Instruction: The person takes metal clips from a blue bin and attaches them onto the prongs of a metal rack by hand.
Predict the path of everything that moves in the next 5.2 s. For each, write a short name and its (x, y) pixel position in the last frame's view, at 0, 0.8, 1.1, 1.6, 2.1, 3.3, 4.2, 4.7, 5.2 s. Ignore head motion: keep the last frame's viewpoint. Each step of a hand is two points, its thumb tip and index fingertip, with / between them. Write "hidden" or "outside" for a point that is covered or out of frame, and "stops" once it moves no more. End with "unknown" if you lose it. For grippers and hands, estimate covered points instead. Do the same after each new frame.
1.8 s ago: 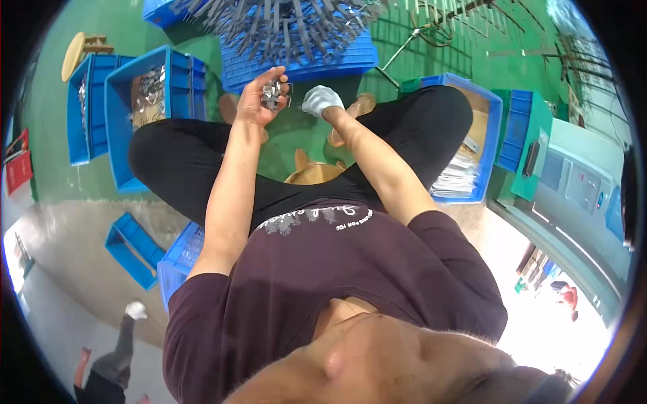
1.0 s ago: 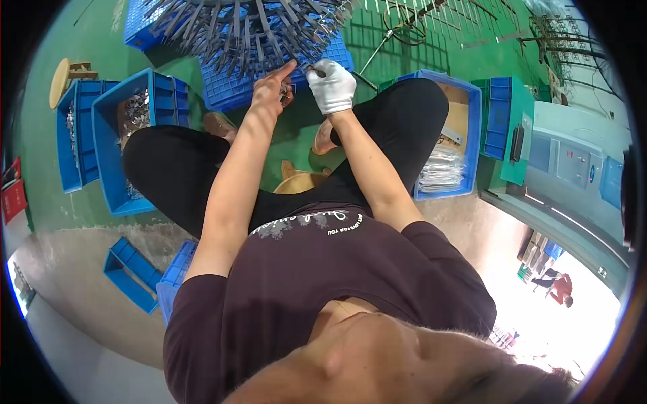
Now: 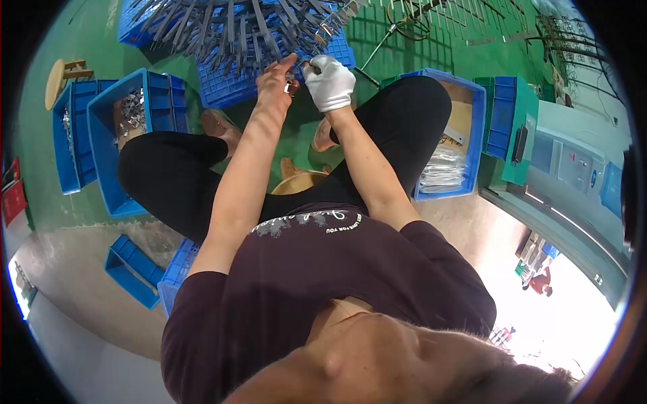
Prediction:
handful of metal clips: (289, 86) (290, 86) (289, 85) (277, 99) (268, 104) (285, 90) (293, 76) (294, 77) (273, 102)
small metal hand tool: (313, 68) (315, 67) (316, 66) (318, 68) (296, 90) (332, 69) (318, 63) (317, 60) (320, 80)
left hand: (295, 56)/(281, 60) (295, 57)/(281, 61) (293, 55)/(286, 61) (273, 69)/(288, 74) (259, 78)/(275, 77) (291, 55)/(289, 60) (296, 47)/(290, 53) (296, 47)/(288, 52) (262, 71)/(280, 73)
right hand: (307, 64)/(313, 63) (307, 63)/(314, 63) (307, 62)/(314, 61) (311, 66)/(315, 66) (290, 94)/(292, 88) (322, 68)/(328, 65) (310, 57)/(315, 56) (307, 55)/(315, 56) (304, 80)/(308, 72)

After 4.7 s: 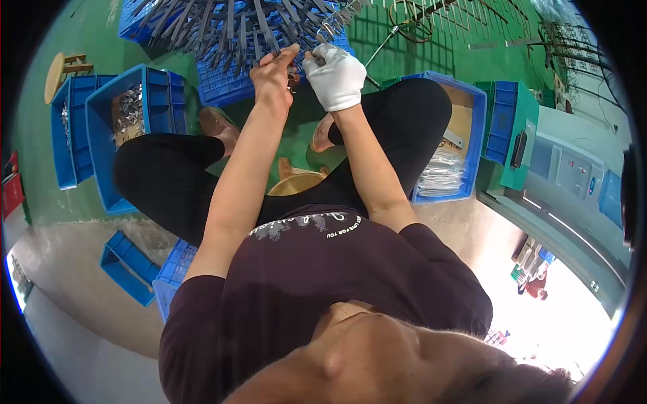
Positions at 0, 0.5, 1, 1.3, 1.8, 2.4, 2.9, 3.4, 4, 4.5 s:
handful of metal clips: (293, 76) (272, 101) (274, 111) (279, 110) (279, 107) (281, 104) (280, 118) (287, 92) (285, 66) (285, 63)
small metal hand tool: (317, 60) (320, 80) (292, 106) (296, 104) (296, 105) (301, 102) (309, 94) (336, 73) (324, 60) (322, 57)
metal clip: hidden hidden hidden hidden hidden hidden (299, 90) (310, 70) (301, 53) (299, 49)
left hand: (296, 46)/(288, 51) (261, 70)/(280, 72) (265, 76)/(287, 82) (268, 77)/(288, 83) (271, 79)/(288, 84) (272, 77)/(287, 77) (284, 87)/(294, 90) (294, 62)/(292, 63) (291, 33)/(286, 36) (291, 33)/(284, 36)
right hand: (308, 54)/(315, 55) (304, 80)/(308, 71) (288, 112)/(283, 101) (296, 108)/(292, 97) (288, 113)/(294, 99) (290, 109)/(298, 100) (313, 93)/(311, 100) (320, 72)/(327, 71) (315, 53)/(320, 50) (314, 49)/(319, 49)

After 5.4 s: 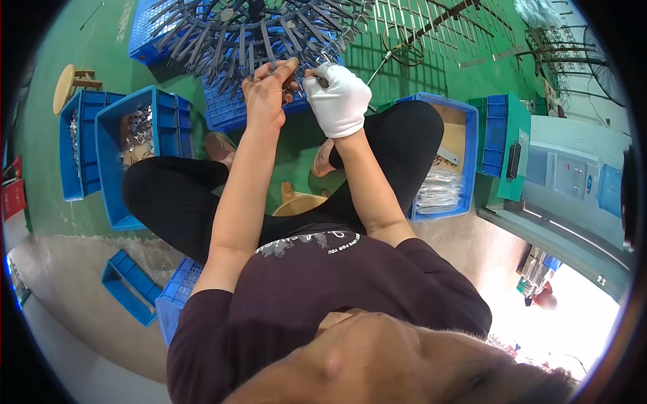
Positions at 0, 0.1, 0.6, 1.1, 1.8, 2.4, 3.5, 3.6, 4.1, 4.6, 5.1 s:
handful of metal clips: (288, 89) (288, 89) (275, 120) (265, 135) (273, 125) (284, 95) (288, 85) (287, 85) (259, 121) (261, 136) (270, 138)
small metal hand tool: (320, 80) (321, 80) (323, 109) (286, 130) (303, 128) (333, 84) (328, 76) (328, 74) (330, 100) (315, 102) (296, 137)
metal clip: hidden hidden hidden hidden (283, 117) (304, 74) (303, 65) (303, 65) (305, 65) hidden hidden
left hand: (294, 61)/(287, 64) (293, 61)/(287, 64) (265, 89)/(277, 90) (249, 106)/(263, 104) (261, 97)/(271, 95) (292, 56)/(291, 62) (297, 48)/(292, 53) (296, 48)/(290, 53) (252, 91)/(266, 92) (250, 114)/(262, 109) (258, 119)/(271, 112)
right hand: (312, 75)/(316, 72) (311, 75)/(316, 72) (311, 102)/(316, 100) (282, 139)/(281, 131) (288, 122)/(290, 112) (317, 75)/(325, 79) (315, 65)/(327, 71) (315, 64)/(326, 70) (320, 96)/(324, 89) (307, 94)/(307, 89) (290, 140)/(292, 132)

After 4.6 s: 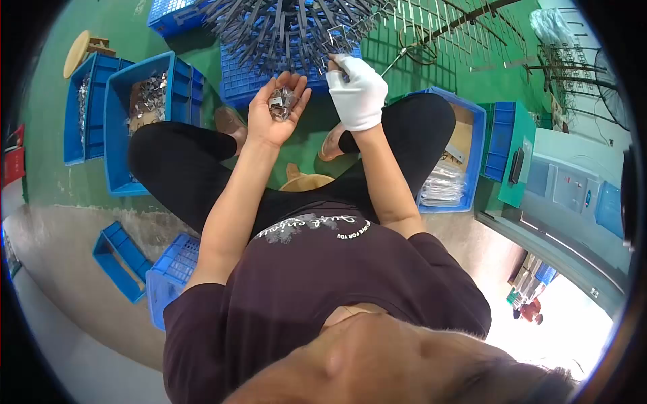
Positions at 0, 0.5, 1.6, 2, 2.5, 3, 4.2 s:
handful of metal clips: (281, 102) (288, 108) (300, 93) stops
small metal hand tool: (341, 72) (316, 107) (323, 88) (322, 84) stops
left hand: (273, 80)/(286, 77) (279, 87)/(293, 83) (306, 74)/(301, 78) stops
right hand: (334, 63)/(335, 60) (310, 109)/(312, 102) (317, 85)/(321, 86) (316, 82)/(319, 82) stops

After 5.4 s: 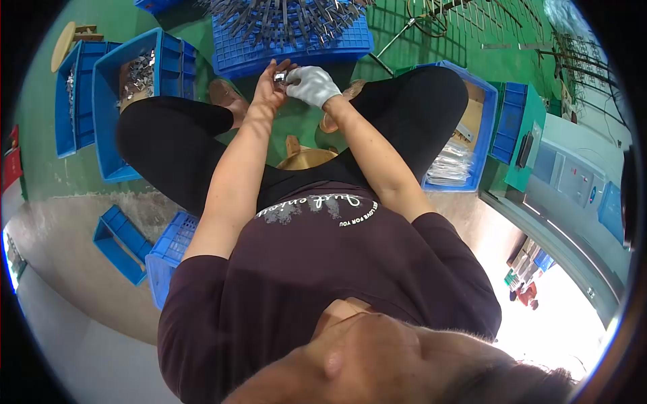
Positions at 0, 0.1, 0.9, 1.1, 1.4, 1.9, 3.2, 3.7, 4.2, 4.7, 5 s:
handful of metal clips: (281, 79) (280, 78) (282, 76) (288, 69) (296, 57) (296, 56) hidden hidden hidden hidden hidden
small metal hand tool: (293, 81) (293, 79) (312, 64) (319, 59) (325, 54) (324, 52) stops
metal clip: hidden hidden (299, 63) (307, 56) (312, 43) (311, 43) (312, 41) (311, 40) hidden hidden hidden
left hand: (272, 59)/(288, 61) (272, 59)/(285, 62) (298, 63)/(298, 65) (303, 54)/(301, 55) (304, 35)/(297, 41) stops
right hand: (288, 90)/(288, 83) (289, 85)/(289, 80) (308, 66)/(307, 61) (315, 58)/(317, 56) (318, 51)/(323, 50) (318, 50)/(320, 49) stops

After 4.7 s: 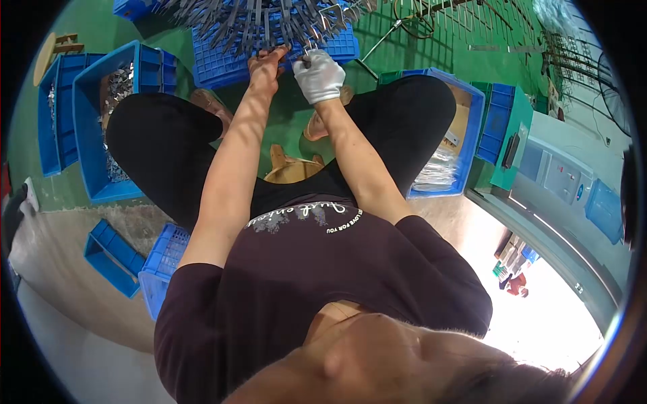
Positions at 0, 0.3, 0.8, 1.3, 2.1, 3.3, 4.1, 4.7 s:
handful of metal clips: hidden hidden hidden (274, 73) (269, 89) (270, 93) (266, 79) (275, 67)
small metal hand tool: (305, 62) (304, 62) (305, 62) (308, 64) (282, 91) (305, 73) stops
metal clip: hidden hidden hidden hidden hidden (287, 70) (292, 63) (292, 53)
left hand: (286, 47)/(278, 49) (284, 47)/(277, 49) (283, 47)/(275, 49) (275, 49)/(281, 56) (264, 67)/(286, 71) (282, 75)/(283, 72) (276, 60)/(276, 59) (286, 43)/(279, 47)
right hand: (300, 60)/(304, 59) (300, 59)/(306, 59) (297, 60)/(305, 59) (301, 62)/(307, 62) (275, 97)/(277, 90) (304, 63)/(299, 71) (302, 68)/(308, 69) (299, 66)/(306, 66)

